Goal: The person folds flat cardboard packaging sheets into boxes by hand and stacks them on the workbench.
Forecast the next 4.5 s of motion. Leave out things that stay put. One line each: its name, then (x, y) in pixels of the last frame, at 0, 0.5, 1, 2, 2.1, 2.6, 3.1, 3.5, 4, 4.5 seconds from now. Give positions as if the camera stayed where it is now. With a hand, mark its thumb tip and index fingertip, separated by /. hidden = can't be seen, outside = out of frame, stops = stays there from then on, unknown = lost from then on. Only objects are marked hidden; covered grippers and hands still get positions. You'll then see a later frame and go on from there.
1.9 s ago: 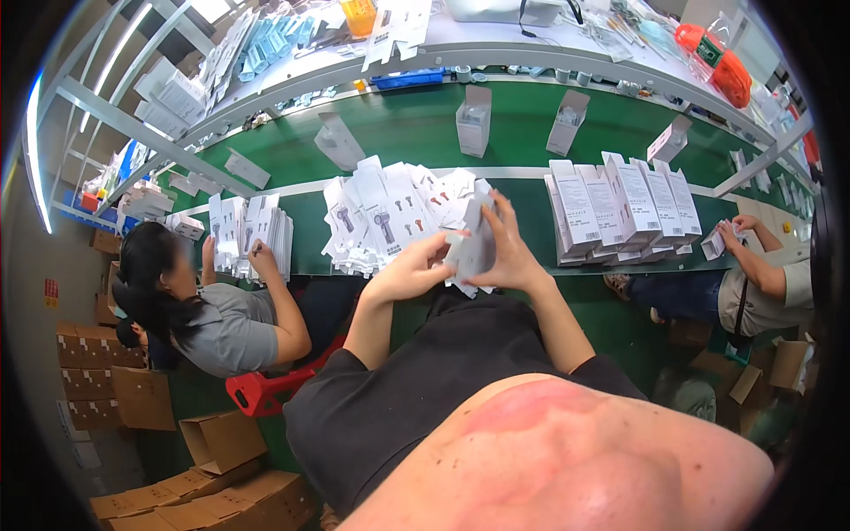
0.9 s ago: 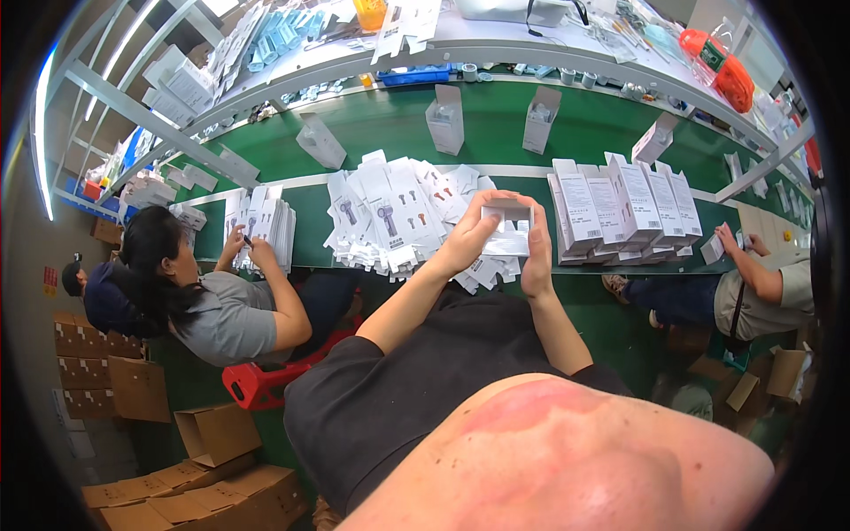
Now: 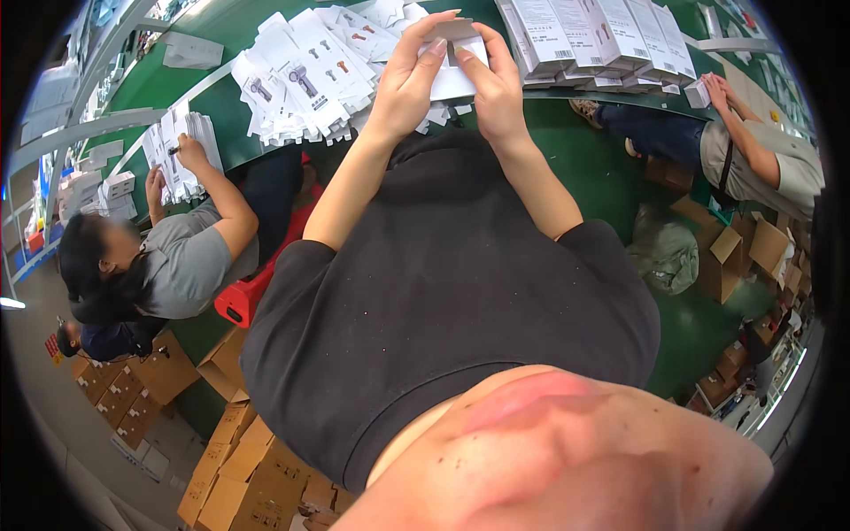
white cardboard product box: (452, 64) (455, 69) (458, 68) (485, 22) (495, 26) (553, 36) (561, 45) stops
white cardboard product box: hidden hidden hidden (312, 73) (321, 76) (299, 67) (405, 59) (416, 76) (425, 63) (422, 67)
stack of folded white boxes: (595, 40) (595, 40) (595, 40) (595, 40) (601, 19) (642, 41) stops
left hand: (441, 52)/(455, 21) (442, 48)/(472, 41) (449, 75)/(464, 49) (334, 128)/(326, 88) (335, 130)/(329, 91) (325, 116)/(323, 83) (383, 97)/(383, 49) (387, 86)/(375, 28) (409, 72)/(402, 31) (418, 73)/(423, 41)
right hand: (470, 52)/(458, 27) (472, 64)/(456, 30) (465, 68)/(455, 34) (484, 66)/(483, 43) (494, 69)/(494, 46) (548, 66)/(551, 46) (402, 89)/(409, 14) (416, 104)/(426, 23) (436, 59)/(425, 26) (439, 66)/(423, 35)

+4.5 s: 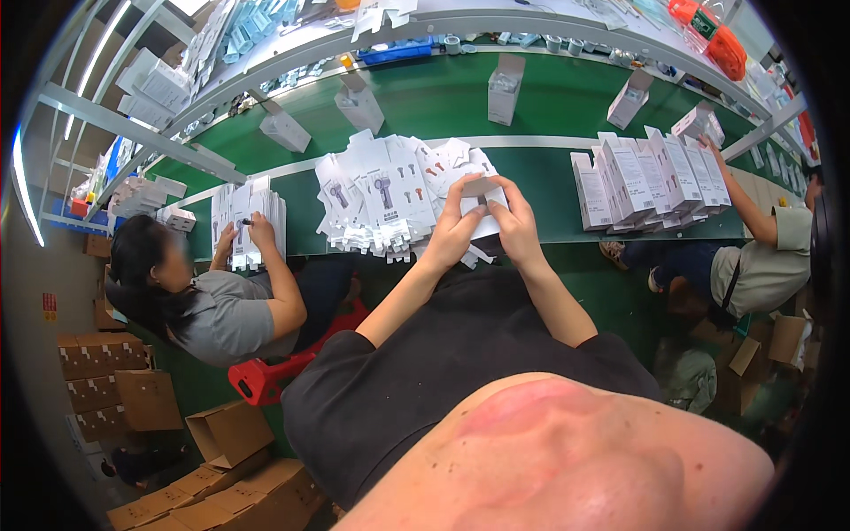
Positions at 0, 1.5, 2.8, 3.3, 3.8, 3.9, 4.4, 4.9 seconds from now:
white cardboard product box: (481, 210) (572, 195) stops
white cardboard product box: (393, 189) (416, 182) (476, 196) (495, 202) (507, 189) (529, 187) (551, 192) (551, 192)
left hand: (479, 215)/(486, 188) (404, 230)/(414, 204) (471, 200)/(471, 163) (480, 214)/(490, 199) (465, 232)/(464, 190) (442, 229)/(444, 193) (446, 228)/(458, 199) (446, 240)/(458, 213)
right hand: (496, 210)/(486, 183) (495, 228)/(501, 207) (490, 189)/(486, 160) (501, 206)/(493, 177) (502, 218)/(511, 190) (518, 214)/(528, 194) (484, 228)/(504, 178) (454, 261)/(475, 178)

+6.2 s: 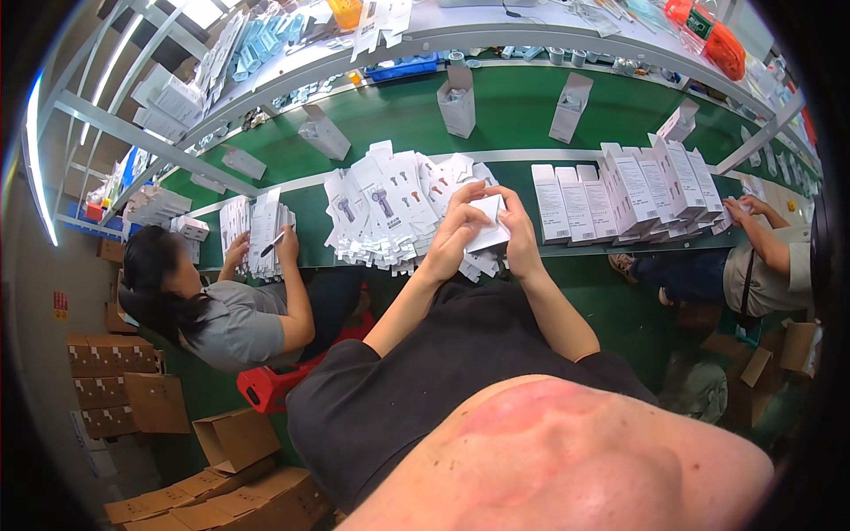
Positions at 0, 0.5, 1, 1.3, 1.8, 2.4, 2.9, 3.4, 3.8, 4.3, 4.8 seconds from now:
white cardboard product box: (486, 223) (484, 226) (527, 211) (529, 209) (524, 191) stops
white cardboard product box: hidden hidden hidden (478, 230) (471, 228) (478, 209) (495, 223) (497, 219) (514, 204) (602, 204) (609, 199)
white cardboard product box: hidden hidden hidden hidden hidden hidden hidden hidden hidden (407, 207) (419, 185)
left hand: (479, 227)/(486, 211) (477, 240)/(470, 200) (483, 262)/(490, 239) (482, 264)/(494, 241) (454, 255)/(458, 227) (475, 240)/(478, 190) (493, 215)/(493, 184) (495, 240)/(492, 206) (469, 250)/(467, 212) (407, 252)/(408, 228) (390, 220)/(388, 197)
right hand: (497, 221)/(487, 191) (475, 240)/(485, 201) (516, 237)/(525, 213) (519, 244)/(532, 216) (464, 269)/(474, 201) (487, 234)/(494, 194) (509, 214)/(504, 190) (510, 224)/(502, 194) (516, 246)/(530, 214) (561, 233)/(570, 218) (573, 220)/(586, 211)

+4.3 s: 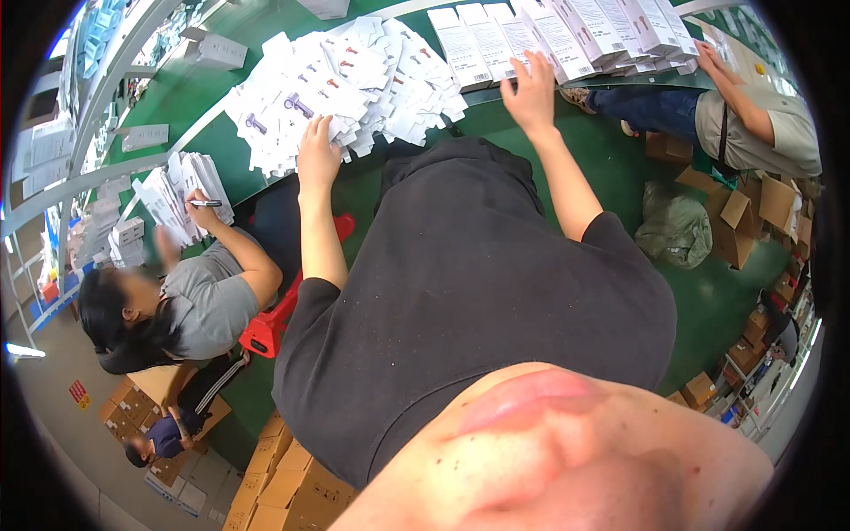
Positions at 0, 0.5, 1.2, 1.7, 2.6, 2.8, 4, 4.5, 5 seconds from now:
white cardboard product box: (316, 96) (311, 73) (387, 109) (418, 80) (444, 98) (447, 103) (521, 37) stops
white cardboard product box: hidden hidden hidden (301, 91) (301, 91) (301, 91) (313, 88) (384, 95) (411, 115)
left hand: (335, 142)/(328, 115) (297, 122)/(284, 99) (370, 109)/(356, 81) (417, 109)/(393, 60) (450, 120)/(440, 82) (448, 141)/(425, 86) (324, 140)/(323, 111) (387, 127)/(393, 99) (399, 106)/(394, 61)
right hand: (508, 75)/(516, 58) (519, 59)/(532, 48) (408, 147)/(394, 77) (421, 75)/(413, 42) (458, 97)/(442, 66) (447, 114)/(445, 74) (422, 126)/(419, 118) (407, 124)/(388, 51) (431, 122)/(439, 57)

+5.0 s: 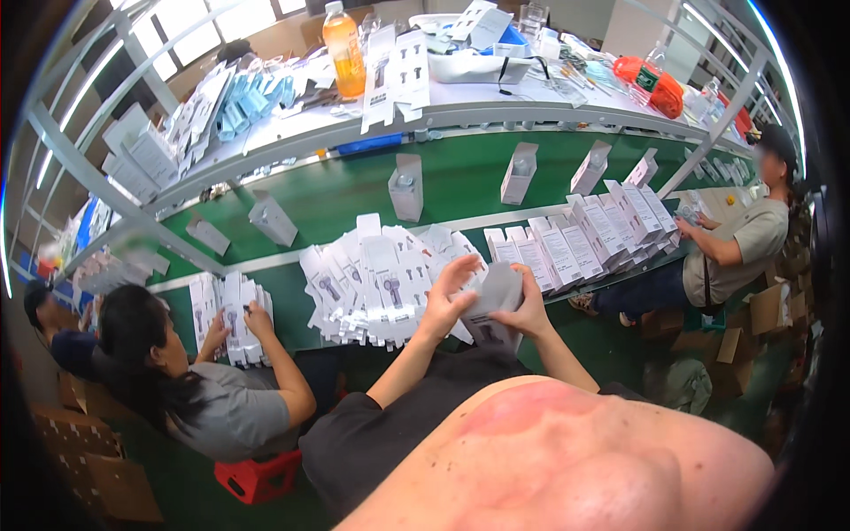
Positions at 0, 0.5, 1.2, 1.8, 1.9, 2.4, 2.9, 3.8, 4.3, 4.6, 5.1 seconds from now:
white cardboard product box: (493, 303) (496, 283) (500, 289) (551, 261) (546, 261) (541, 260) (541, 260) (541, 260) (541, 260) hidden hidden
white cardboard product box: (396, 279) (396, 279) (396, 279) (396, 279) (396, 279) (411, 281) (472, 293) (502, 292) (503, 300) (543, 257) (531, 257)
left hand: (477, 298)/(474, 264) (489, 286)/(490, 256) (500, 311)/(492, 264) (403, 308)/(393, 278) (397, 316)/(392, 286) (411, 327)/(420, 298) (454, 317)/(450, 287) (488, 291)/(494, 268) (505, 318)/(505, 282) (464, 320)/(467, 293) (407, 344)/(401, 304)
right hand: (491, 316)/(500, 266) (508, 281)/(502, 254) (512, 289)/(503, 262) (540, 288)/(549, 269) (536, 289)/(545, 271) (483, 323)/(483, 301) (473, 322)/(477, 266) (505, 288)/(500, 264) (503, 305)/(504, 273) (559, 277)/(569, 254) (496, 292)/(499, 268)

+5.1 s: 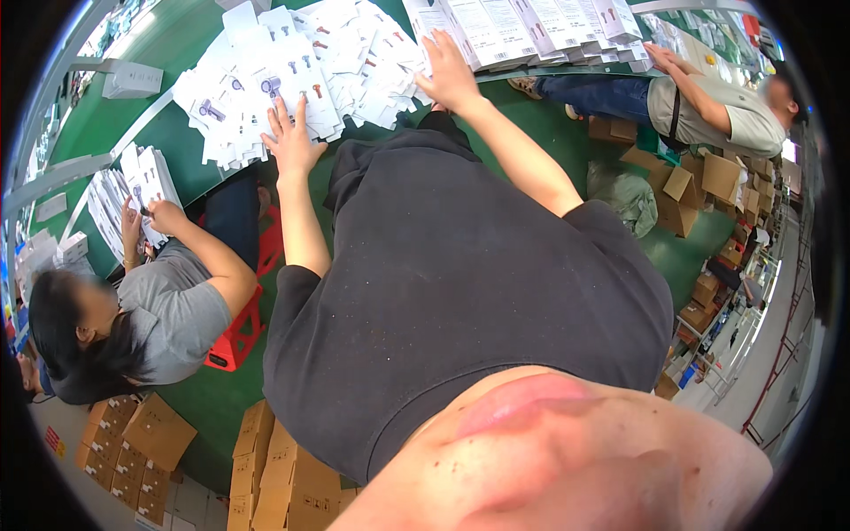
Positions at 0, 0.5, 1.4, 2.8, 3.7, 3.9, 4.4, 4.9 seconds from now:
white cardboard product box: (430, 27) (413, 25) hidden hidden hidden hidden hidden hidden
white cardboard product box: (276, 80) (276, 80) (293, 80) (351, 57) (356, 55) (358, 60) (414, 27) (449, 22)
white cardboard product box: hidden hidden hidden hidden (284, 50) (284, 50) (284, 50) (321, 55)
left hand: (318, 141)/(302, 97) (314, 141)/(300, 96) (303, 133)/(312, 104) (322, 51)/(305, 13) (353, 65)/(368, 54) (359, 71)/(360, 63) (365, 84)/(349, 46) (345, 102)/(345, 70)
right hand: (422, 67)/(425, 39) (414, 67)/(405, 43) (391, 108)/(388, 98) (363, 80)/outside (380, 55)/(361, 23) (376, 62)/(362, 26) (418, 74)/(421, 48) (402, 98)/(403, 89)

